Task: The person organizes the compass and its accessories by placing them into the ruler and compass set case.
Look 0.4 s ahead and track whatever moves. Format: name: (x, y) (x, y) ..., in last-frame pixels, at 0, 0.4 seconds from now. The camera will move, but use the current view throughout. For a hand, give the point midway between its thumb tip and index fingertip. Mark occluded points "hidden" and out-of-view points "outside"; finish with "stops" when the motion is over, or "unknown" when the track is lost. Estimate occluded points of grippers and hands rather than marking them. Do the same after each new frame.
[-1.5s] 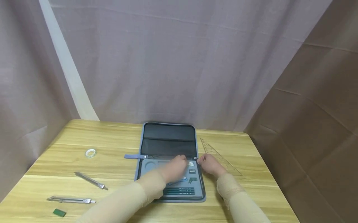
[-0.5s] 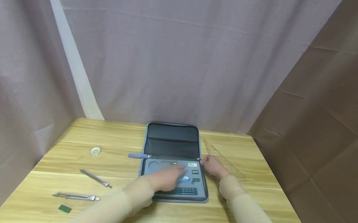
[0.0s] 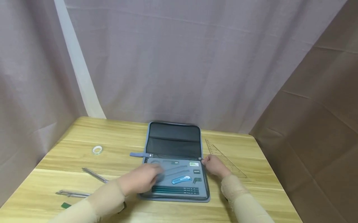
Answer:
left hand: (167, 174) (144, 175)

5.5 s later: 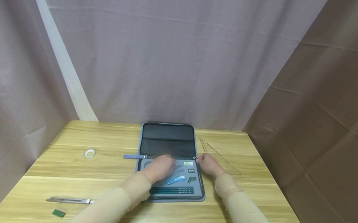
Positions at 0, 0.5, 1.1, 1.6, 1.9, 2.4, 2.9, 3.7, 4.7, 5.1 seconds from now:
left hand: (182, 166) (183, 166) (184, 166) (184, 168) (183, 169) (179, 171) (168, 173) (126, 149) (111, 152) (109, 153)

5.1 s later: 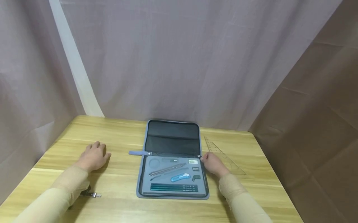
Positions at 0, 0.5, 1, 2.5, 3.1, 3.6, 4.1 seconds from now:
left hand: (114, 149) (109, 149) (108, 149) (137, 148) (150, 152) (162, 156) (165, 160)

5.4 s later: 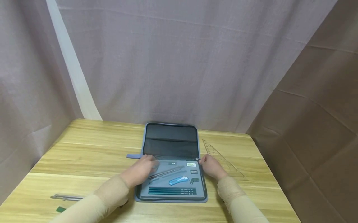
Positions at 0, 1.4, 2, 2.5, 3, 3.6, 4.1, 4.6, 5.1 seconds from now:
silver metal compass: (70, 198) (70, 198) (70, 198) (70, 198) (82, 202) (88, 202) (95, 200) (101, 192) (118, 187)
left hand: (164, 166) (155, 172) (125, 188) (99, 201) (96, 201) (101, 200) (104, 197) (109, 190) (124, 184)

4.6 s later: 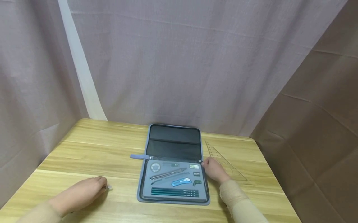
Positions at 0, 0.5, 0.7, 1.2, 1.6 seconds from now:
silver metal compass: (108, 187) (124, 183) (131, 181) (153, 181) (157, 157)
left hand: (113, 189) (127, 183) (134, 182) (155, 181) (160, 161)

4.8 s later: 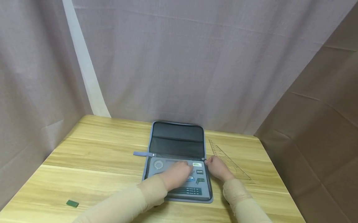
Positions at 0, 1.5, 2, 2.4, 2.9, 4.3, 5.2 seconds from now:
left hand: (197, 171) (194, 174) (194, 174) (194, 173) (177, 176) (92, 201) (88, 203)

